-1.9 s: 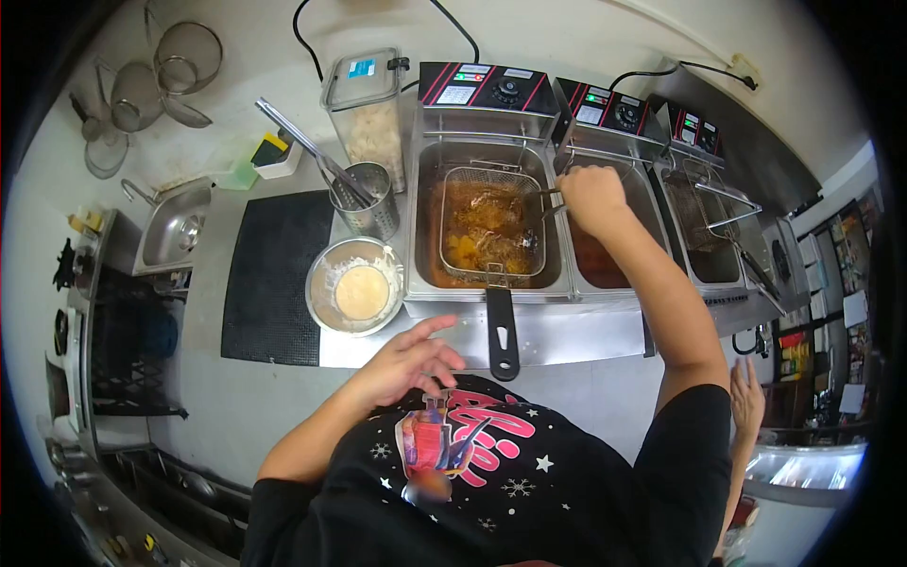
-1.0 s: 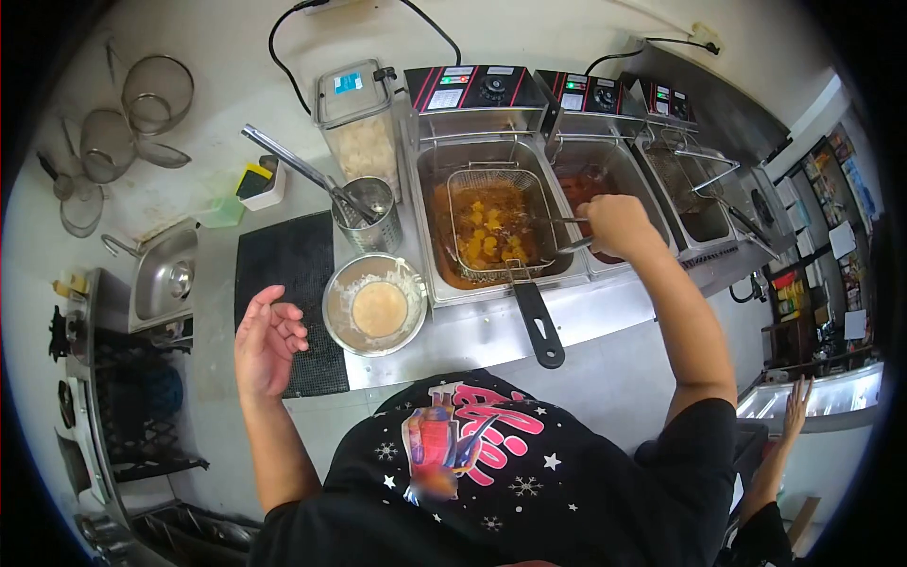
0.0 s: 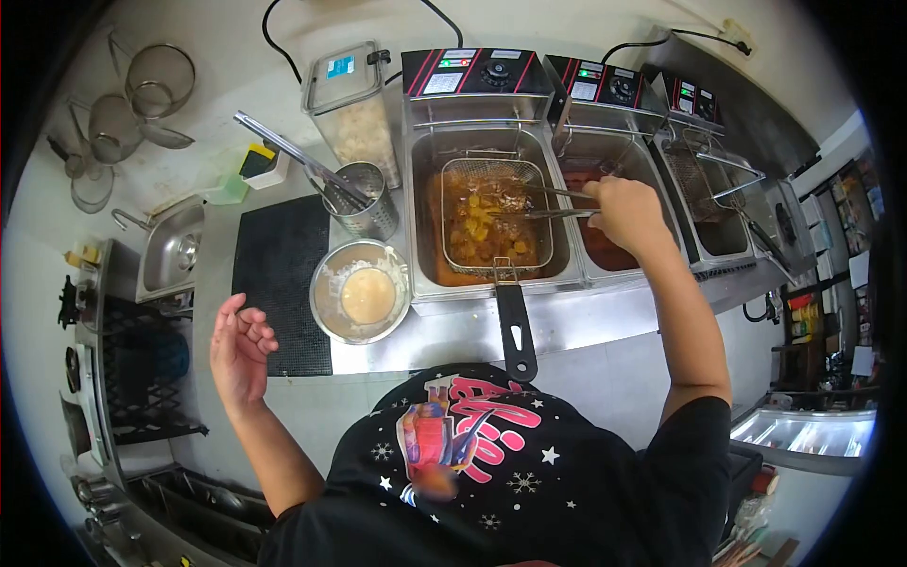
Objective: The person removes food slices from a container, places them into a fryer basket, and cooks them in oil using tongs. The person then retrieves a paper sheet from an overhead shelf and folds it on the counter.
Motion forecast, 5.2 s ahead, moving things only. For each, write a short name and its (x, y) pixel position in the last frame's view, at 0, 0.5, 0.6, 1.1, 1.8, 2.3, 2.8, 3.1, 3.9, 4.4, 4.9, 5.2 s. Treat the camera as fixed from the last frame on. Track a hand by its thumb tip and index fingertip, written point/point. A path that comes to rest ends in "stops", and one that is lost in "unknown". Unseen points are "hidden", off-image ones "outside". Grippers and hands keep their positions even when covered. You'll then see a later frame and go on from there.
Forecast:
metal tongs: (564, 203) (569, 237) (565, 237) (555, 229) (535, 202) (573, 224) (535, 238) (531, 221) (562, 239) (546, 218) (573, 233) (573, 249)
left hand: (225, 316)/(240, 295) (220, 311)/(234, 291) (218, 312)/(231, 292) (212, 316)/(224, 296) (212, 311)/(225, 289) (216, 307)/(230, 289) (215, 308)/(230, 290) (209, 316)/(223, 297) (211, 318)/(223, 299) (240, 311)/(254, 296) (404, 351)/(420, 346) (508, 348)/(526, 355)
right hand: (601, 217)/(594, 198) (612, 232)/(606, 227) (606, 232)/(601, 226) (586, 221)/(584, 217) (571, 207)/(569, 207) (624, 248)/(618, 217) (571, 261)/(567, 229) (570, 245)/(568, 216) (597, 232)/(589, 224) (582, 223)/(583, 222) (612, 274)/(617, 240) (604, 299)/(622, 271)

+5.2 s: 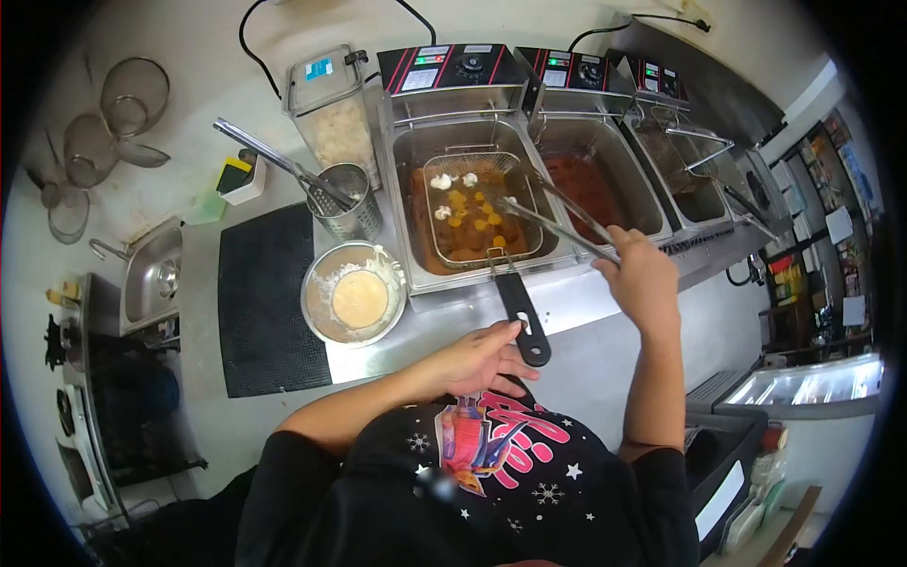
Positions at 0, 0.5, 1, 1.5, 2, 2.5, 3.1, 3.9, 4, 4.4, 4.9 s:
metal tongs: (567, 221) (592, 186) (589, 187) (520, 179) (500, 214) (536, 181) (509, 193) (566, 191) (572, 186) (528, 192) (545, 187)
wire fryer basket with black handle: (482, 210) (487, 205) (484, 187) (482, 202) stops
left hand: (516, 326)/(533, 332) (520, 305)/(528, 307) (522, 281)/(524, 284) (511, 309)/(515, 307) (507, 307)/(509, 304) (514, 306)/(515, 302) (529, 308)/(528, 305) (518, 315)/(518, 311) stops
right hand: (603, 265)/(617, 236) (634, 219)/(635, 186) (621, 192)/(616, 177) (554, 171)/(552, 168) (540, 206)/(534, 205) (566, 171)/(564, 170) (545, 179)/(541, 177) (608, 187)/(597, 174) (616, 189)/(602, 167) (560, 197)/(550, 178) (583, 183)/(574, 171)

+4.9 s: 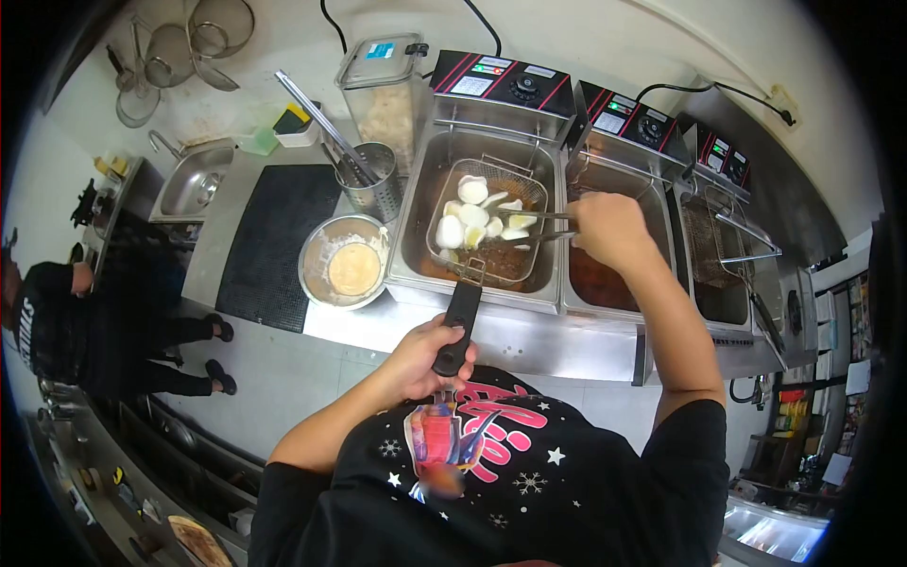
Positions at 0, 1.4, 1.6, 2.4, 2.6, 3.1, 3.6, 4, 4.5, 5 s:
metal tongs: (546, 225) (547, 229) (555, 195) (540, 216) (544, 206) (560, 231) (517, 224) (524, 238) (563, 190) (548, 206)
left hand: (460, 331)/(464, 328) (457, 333)/(464, 326) (455, 329)/(463, 324) (456, 321)/(461, 318) (465, 308)/(470, 304) (452, 326)/(458, 322) (454, 343)/(458, 338) (460, 348)/(463, 340) (465, 319)/(468, 315) (454, 327)/(460, 324)
right hand: (586, 234)/(582, 219) (595, 239)/(586, 219) (607, 213)/(601, 194) (574, 214)/(575, 205) (580, 217)/(582, 201) (620, 235)/(606, 213) (557, 219)/(555, 218) (564, 232)/(564, 233) (604, 192)/(606, 189) (595, 229)/(588, 203)

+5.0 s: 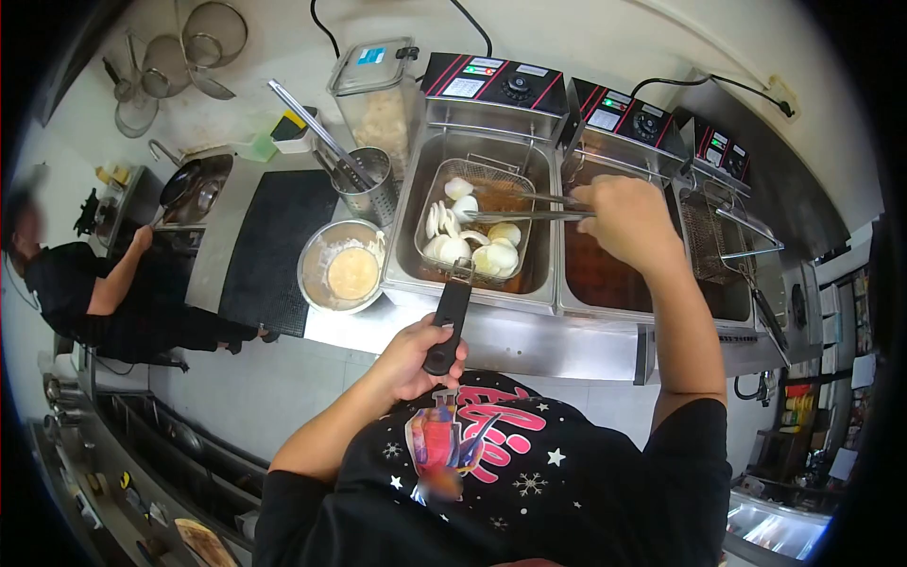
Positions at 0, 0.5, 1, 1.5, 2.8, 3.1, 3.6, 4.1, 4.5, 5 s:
metal tongs: (539, 207) (542, 219) (547, 229) (574, 208) (566, 234) (584, 191) (586, 173) (602, 218) (615, 226) (605, 276)
wire fryer basket with black handle: (476, 218) (483, 222) (486, 220) (488, 212) (491, 181) (511, 194) (509, 195) (491, 225) (489, 228) (470, 255)
left hand: (447, 330)/(454, 327) (465, 324)/(470, 321) (461, 316)/(466, 318) (445, 345)/(453, 334) (444, 349)/(452, 328) (461, 359)/(470, 339) (474, 362)/(479, 344) (470, 376)/(474, 363) (447, 384)/(454, 378) (431, 363)/(440, 370)
right hand: (587, 229)/(580, 203) (580, 218)/(581, 214) (598, 243)/(591, 220) (622, 240)/(618, 200) (614, 258)/(611, 227) (633, 221)/(629, 187) (634, 207)/(635, 184) (649, 256)/(649, 220) (655, 278)/(667, 246) (643, 346)/(660, 310)

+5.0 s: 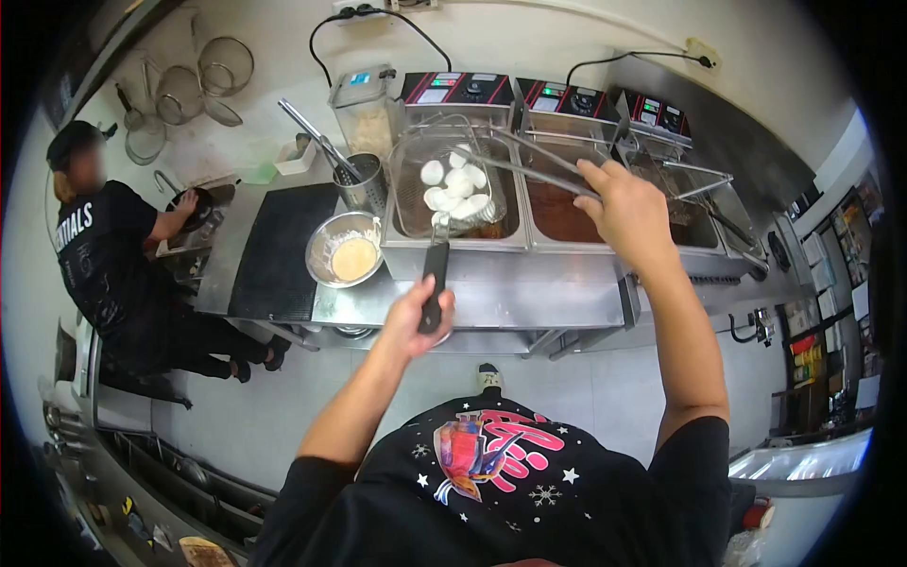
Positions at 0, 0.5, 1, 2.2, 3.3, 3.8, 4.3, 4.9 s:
metal tongs: (543, 164) (539, 190) (676, 187) (687, 190) stops
wire fryer basket with black handle: (448, 180) (452, 182) (455, 174) (458, 172) (454, 155) (461, 158) (443, 159) (443, 159)
left hand: (429, 274)/(437, 283) (438, 283)/(441, 288) (464, 279)/(469, 283) (498, 291)/(493, 283) (461, 213)/(467, 219) (450, 188)/(463, 202) (147, 93)/(148, 83) outside
right hand: (587, 202)/(586, 169) (581, 221)/(579, 192) (701, 206)/(715, 192) (671, 197)/(672, 179) (687, 212)/(688, 199) (672, 224)/(672, 210) (620, 141)/(614, 116) (219, 60)/(214, 38)

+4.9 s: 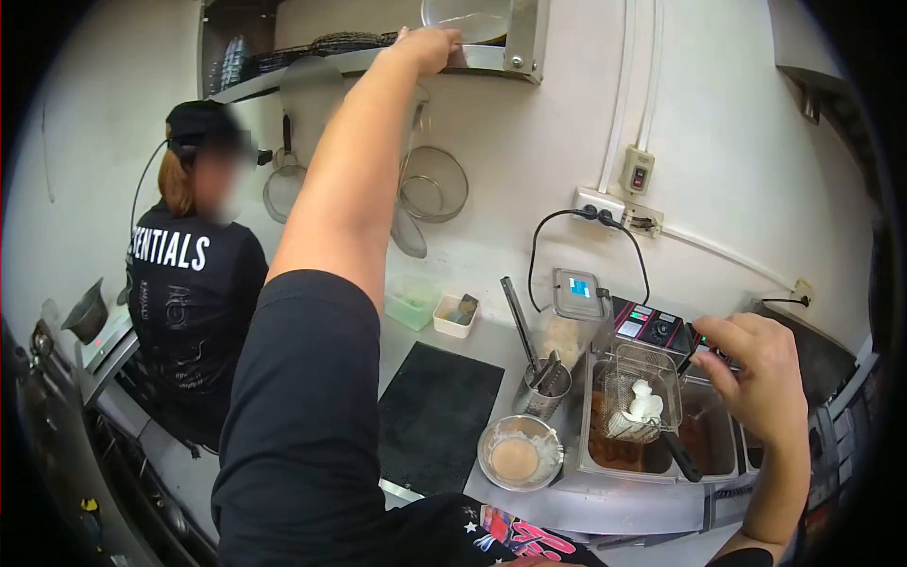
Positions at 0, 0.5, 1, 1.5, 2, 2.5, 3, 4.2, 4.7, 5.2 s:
brown paper sheet: hidden (469, 39) (457, 139) (464, 252) (485, 275) (488, 359) (534, 508) outside outside outside
black wire serving tray: (347, 41) (347, 41) (347, 41) (402, 33) (395, 26) (244, 95) (436, 437) outside outside outside
left hand: (449, 40)/(455, 31) (451, 31)/(449, 31) (427, 184)/(429, 177) (385, 38)/(386, 33) (373, 15)/(370, 14) (291, 55)/(287, 46) (427, 421)/(435, 428) outside outside outside
right hand: (706, 357)/(713, 327) (628, 221)/(627, 193) (468, 195)/(471, 182) (518, 264)/(530, 262) (532, 299)/(541, 301) (494, 429)/(503, 424) (569, 565)/(576, 554) outside outside outside

